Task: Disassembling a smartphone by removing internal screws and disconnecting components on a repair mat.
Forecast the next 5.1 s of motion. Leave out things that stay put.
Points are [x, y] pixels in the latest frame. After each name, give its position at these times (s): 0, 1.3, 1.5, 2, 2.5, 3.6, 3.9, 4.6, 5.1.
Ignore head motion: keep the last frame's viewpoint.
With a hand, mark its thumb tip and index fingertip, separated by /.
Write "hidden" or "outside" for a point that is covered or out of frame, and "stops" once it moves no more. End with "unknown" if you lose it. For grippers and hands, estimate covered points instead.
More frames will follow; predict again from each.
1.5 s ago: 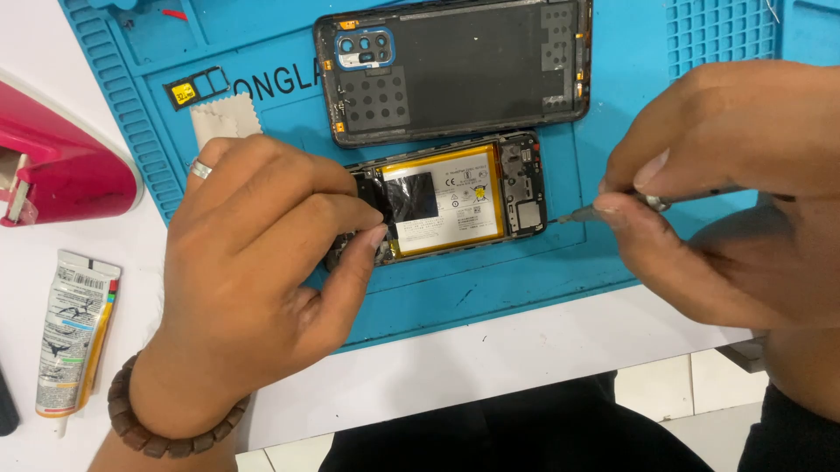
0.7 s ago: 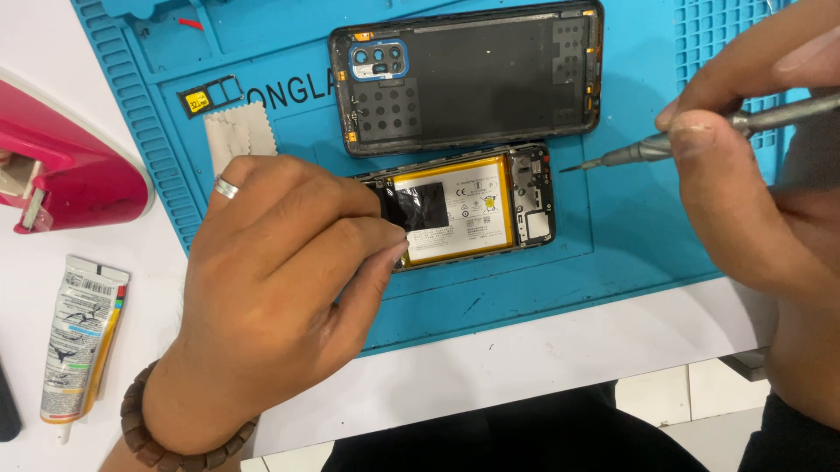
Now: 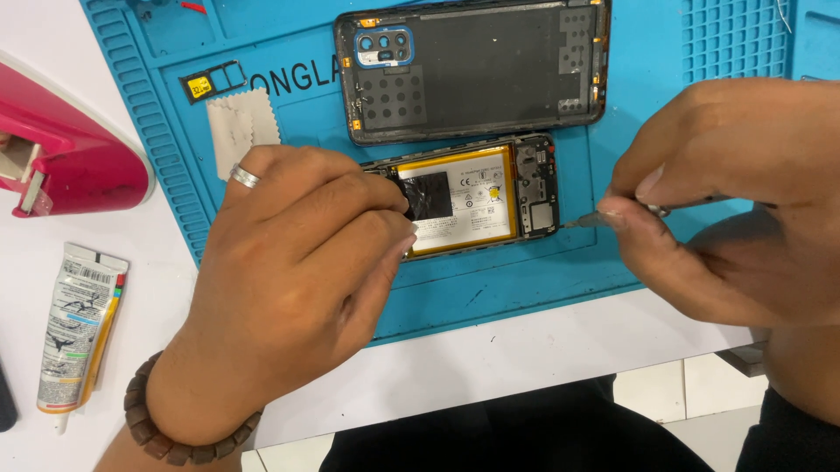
silver precision screwdriver: [655, 208] [597, 242] [604, 237] [735, 176] [691, 88] [674, 79] [689, 138] [680, 170] [608, 234]
opened smartphone with exposed battery: [440, 201] [429, 209] [428, 211] [416, 219] [414, 237] [448, 265] [448, 265] [448, 265] [454, 208]
left hand: [399, 219]/[388, 245] [388, 212]/[388, 245] [386, 215]/[386, 245] [398, 226]/[399, 252] [420, 248]/[411, 257] [445, 158]/[448, 157] [462, 213]/[463, 208] [472, 218]/[464, 209] [461, 251]/[448, 179]
right hand: [609, 214]/[645, 199] [612, 301]/[617, 250] [598, 230]/[640, 261] [650, 181]/[663, 166] [712, 28]/[674, 74] [727, 56]/[818, 34] [730, 135]/outside [660, 182]/[825, 178] [641, 220]/[661, 218]

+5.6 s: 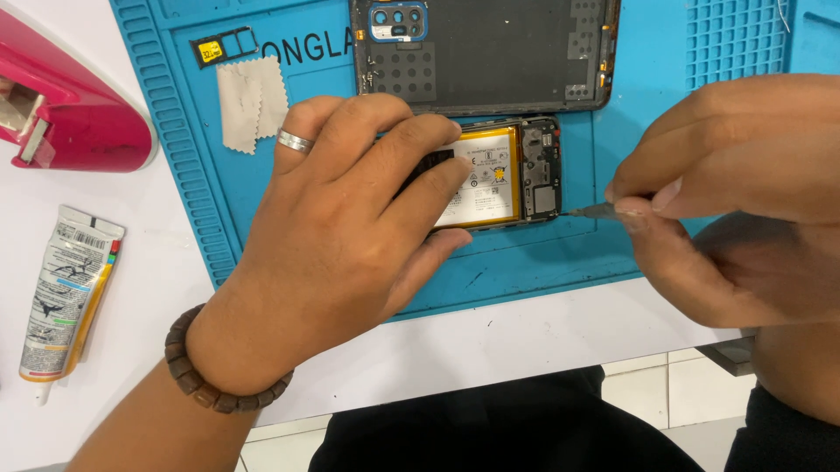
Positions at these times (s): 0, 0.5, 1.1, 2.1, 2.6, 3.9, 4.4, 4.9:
silver precision screwdriver: [600, 211] [586, 211] [598, 226] [724, 138] [749, 38] hidden [756, 45] [755, 47]
opened smartphone with exposed battery: [470, 184] [472, 180] [470, 181] [458, 187] [452, 179] [542, 189] stops
left hand: [463, 233]/[449, 166] [465, 233]/[449, 166] [464, 229]/[448, 166] [474, 216]/[443, 166] [449, 244]/[455, 153] [390, 54]/[378, 36] [418, 30]/[419, 21] [385, 1]/[387, 48]
right hand: [638, 205]/[640, 195] [604, 219]/[647, 214] [578, 277]/[638, 240] [729, 156]/[735, 145] [812, 30]/outside unknown

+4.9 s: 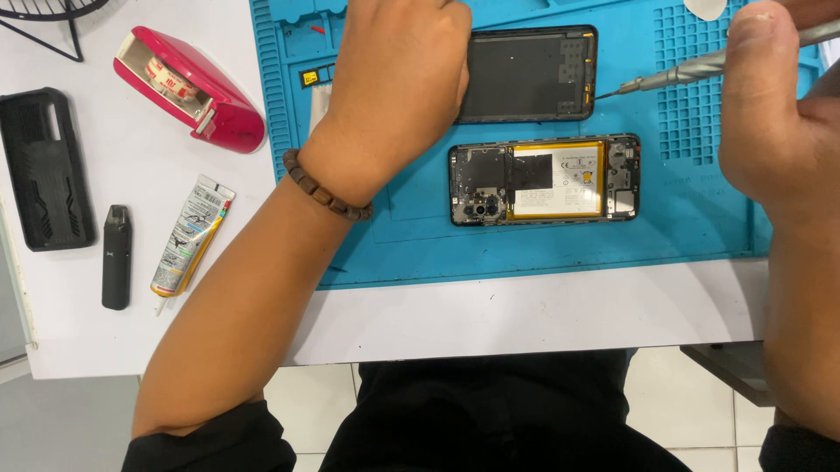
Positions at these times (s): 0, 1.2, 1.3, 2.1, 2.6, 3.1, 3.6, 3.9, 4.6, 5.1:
silver precision screwdriver: [703, 67] [565, 72] [566, 79] [541, 91] [523, 103] [495, 116] [477, 124] stops
left hand: [428, 39]/[426, 66] [401, 111]/[400, 75] [402, 112]/[400, 76] [400, 113]/[391, 83] [415, 150]/[443, 108] [419, 155]/[447, 121] [375, 101]/[392, 84] [400, 93]/[385, 86] [392, 82]/[390, 96] [392, 92]/[388, 104]
right hand: [750, 22]/[761, 4] [600, 37]/[583, 31] [600, 33]/[572, 45] [578, 90]/[607, 60] [501, 116]/[511, 76] [481, 132]/[480, 90] [476, 123]/[463, 102] [475, 130]/[458, 94] [472, 123]/[474, 101] [455, 137]/[466, 89]

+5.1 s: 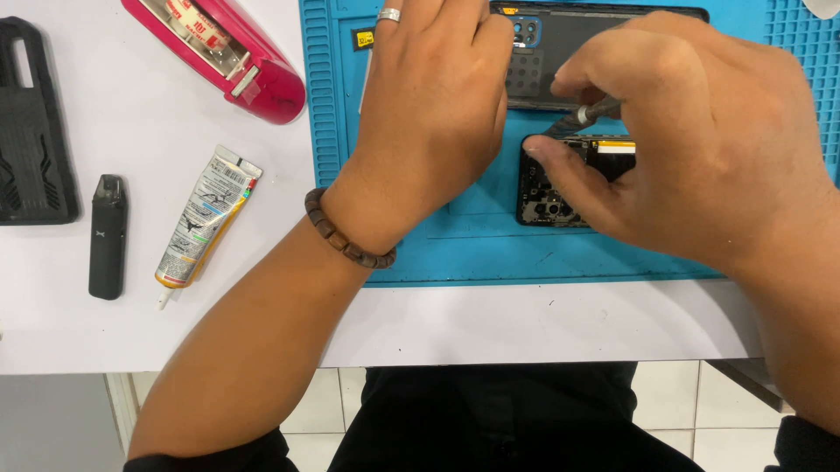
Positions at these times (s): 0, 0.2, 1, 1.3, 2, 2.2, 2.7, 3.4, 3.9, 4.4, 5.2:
silver precision screwdriver: [587, 115] [596, 110] [726, 60] [727, 56] [783, 27] [773, 35] [738, 49] [663, 103] [646, 125] [631, 123] [641, 111]
left hand: [475, 66]/[474, 80] [452, 71]/[475, 79] [487, 45]/[473, 73] [491, 41]/[488, 62] [536, 76]/[526, 7] [546, 90]/[536, 22] [551, 87]/[536, 31] [541, 156]/[598, 99] [544, 149]/[590, 94] [502, 62]/[491, 67] [518, 110]/[531, 85]
right hand: [544, 125]/[584, 71] [556, 123]/[579, 84] [652, 63]/[690, 43] [661, 52]/[687, 56] [741, 24]/[702, 33] [728, 30]/[690, 41] [679, 54]/[678, 35] [618, 110]/[666, 42] [574, 181]/[650, 85] [622, 106]/[649, 105] [574, 121]/[650, 80]

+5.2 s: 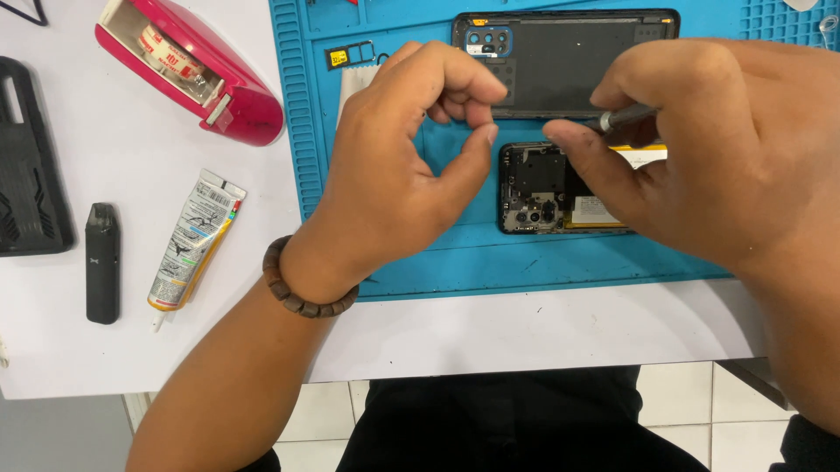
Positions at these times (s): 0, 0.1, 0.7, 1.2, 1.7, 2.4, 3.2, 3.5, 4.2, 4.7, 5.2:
silver precision screwdriver: [614, 121] [615, 121] [621, 121] [714, 73] [652, 115] [583, 159] [550, 173] [558, 163] [561, 161] [575, 153] [574, 152]
left hand: [486, 127]/[496, 104] [499, 141]/[510, 91] [517, 148]/[525, 108] [524, 145]/[527, 94] [515, 158]/[530, 104] [490, 182]/[541, 152] [456, 98]/[454, 84] [469, 84]/[454, 81] [419, 82]/[455, 92] [458, 107]/[482, 83] [503, 127]/[499, 94]
right hand: [550, 132]/[620, 91] [581, 130]/[620, 82] [574, 108]/[619, 86] [671, 72]/[757, 25] [597, 145]/[677, 77] [549, 166]/[584, 122] [527, 181]/[539, 142] [525, 164]/[552, 117] [549, 161]/[546, 126] [522, 162]/[574, 116] [536, 161]/[571, 115]

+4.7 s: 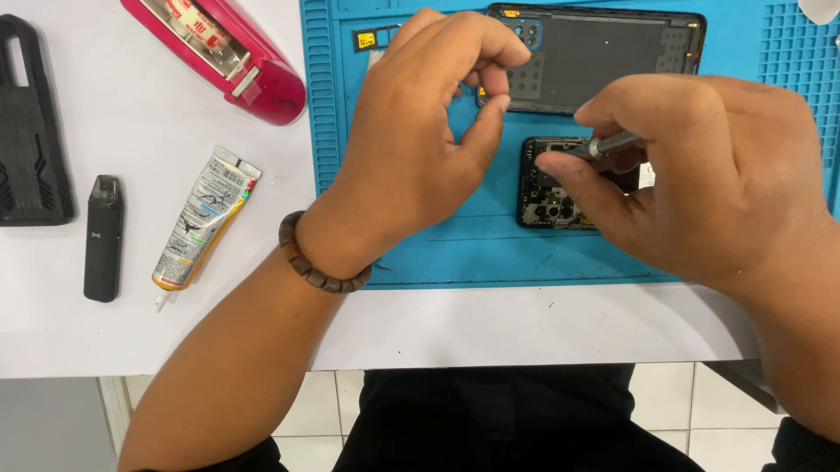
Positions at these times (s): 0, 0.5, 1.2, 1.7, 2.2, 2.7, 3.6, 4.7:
silver precision screwdriver: [601, 147] [600, 147] [742, 74] [716, 105] [647, 152] [630, 164] [610, 189] [607, 181]
left hand: [490, 95]/[519, 70] [534, 117]/[535, 83] [547, 125]/[548, 75] [547, 120]/[545, 72] [522, 81]/[514, 64] [502, 81]/[499, 61] [492, 72]/[490, 71] [502, 68]/[504, 86]
right hand: [546, 154]/[604, 110] [559, 154]/[601, 109] [673, 75]/[667, 82] [657, 136]/[775, 78] [608, 166]/[623, 140] [597, 161]/[616, 140] [574, 186]/[616, 169] [559, 209]/[609, 152]

